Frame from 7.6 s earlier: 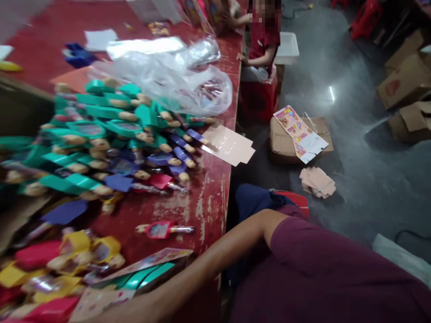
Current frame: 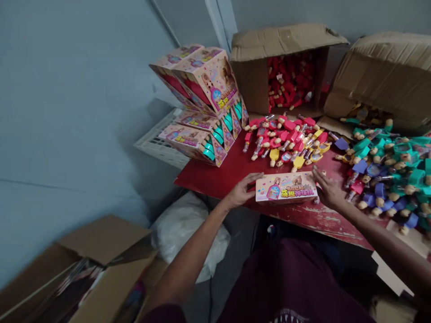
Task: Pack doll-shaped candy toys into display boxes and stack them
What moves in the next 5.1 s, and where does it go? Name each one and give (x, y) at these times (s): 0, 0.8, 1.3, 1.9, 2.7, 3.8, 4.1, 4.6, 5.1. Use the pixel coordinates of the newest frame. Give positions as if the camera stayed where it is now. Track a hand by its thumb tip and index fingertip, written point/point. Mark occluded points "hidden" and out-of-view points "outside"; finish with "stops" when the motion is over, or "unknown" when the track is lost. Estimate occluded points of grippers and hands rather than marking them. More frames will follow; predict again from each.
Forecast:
pink printed display box: (286, 188) (284, 200) (283, 190) (283, 178) (283, 175) (281, 170) (280, 172) (281, 172) (284, 172)
green doll candy toy: hidden hidden hidden hidden hidden (354, 197) (345, 208) (339, 207) (339, 207)
left hand: (259, 192)/(262, 177) (280, 183)/(282, 178) unknown

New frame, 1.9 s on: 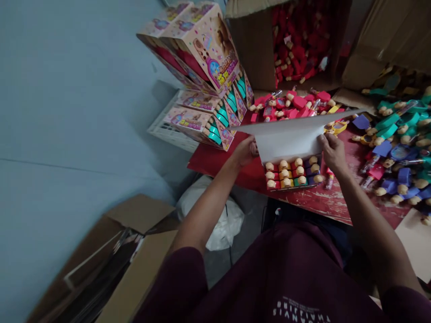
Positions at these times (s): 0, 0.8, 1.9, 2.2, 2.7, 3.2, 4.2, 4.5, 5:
pink printed display box: (292, 161) (292, 158) (290, 153) (289, 155) (290, 155) (294, 155) (287, 155) stops
purple doll candy toy: (313, 179) (313, 179) (313, 179) (313, 179) (315, 180) (320, 185) hidden hidden hidden
pair of purple doll candy toys: (310, 165) (310, 165) (310, 165) (310, 165) (310, 165) (310, 165) (310, 166) (310, 165) (326, 166)
green doll candy toy: hidden hidden (374, 185) (360, 194) (354, 193) stops
left hand: (260, 131)/(268, 136) (264, 138)/(246, 131) (298, 166)/(309, 149) (301, 167)/(310, 149) (301, 167)/(308, 148) (301, 167)/(307, 148) (307, 177)/(309, 155) stops
right hand: (321, 135)/(325, 147) (302, 187)/(299, 178) (392, 176)/(395, 176) (372, 188)/(374, 189) (307, 183)/(318, 176) (313, 187)/(324, 186) (313, 168)/(314, 159) (310, 163)/(309, 161) (338, 153)/(342, 145)

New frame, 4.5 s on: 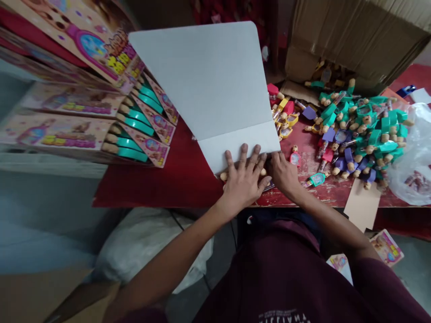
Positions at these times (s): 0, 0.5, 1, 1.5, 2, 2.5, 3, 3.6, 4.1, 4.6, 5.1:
pair of purple doll candy toys: (271, 163) (286, 163) (314, 161) (305, 154) stops
green doll candy toy: (317, 179) (317, 179) (317, 179) (316, 179) (314, 187) (276, 176) (272, 169) (269, 160) (271, 156) stops
green doll candy toy: hidden hidden hidden hidden hidden hidden hidden hidden (371, 119) (329, 144) (280, 173)
right hand: (271, 162)/(269, 159) (293, 149)/(295, 139) (314, 145)/(317, 146) (317, 175)/(325, 179) (316, 181)/(320, 175) (285, 176)/(274, 174) (277, 171)/(274, 165) (273, 161)/(264, 152) (358, 116)/(371, 113) unknown

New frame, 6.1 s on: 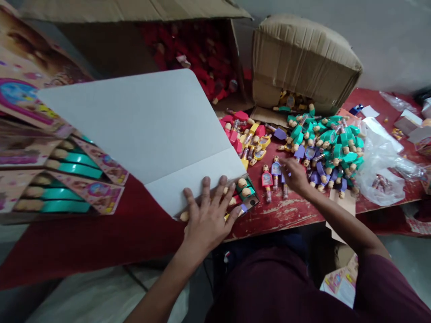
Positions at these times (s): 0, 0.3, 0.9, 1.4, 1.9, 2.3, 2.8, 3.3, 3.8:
pink printed display box: (202, 184) (202, 185) (199, 190) (201, 192) (200, 191) (192, 200) (237, 245) (209, 205) (216, 195)
green doll candy toy: hidden (330, 138) (306, 182) (257, 210) (249, 202) (248, 203) hidden hidden hidden
left hand: (240, 207)/(235, 181) (241, 206)/(235, 180) (240, 206)/(235, 181) (238, 207)/(232, 183) (238, 207)/(232, 182) (189, 205)/(148, 180) (189, 262)/(200, 228) (221, 240)/(226, 224) (241, 220)/(240, 207)
right hand: (282, 167)/(277, 160) (324, 148)/(324, 140) (319, 175)/(321, 180) (261, 214)/(260, 208) (249, 204)/(251, 196) (256, 201)/(256, 193) (261, 179)/(243, 175) (230, 212)/(225, 188) (230, 209)/(222, 184)

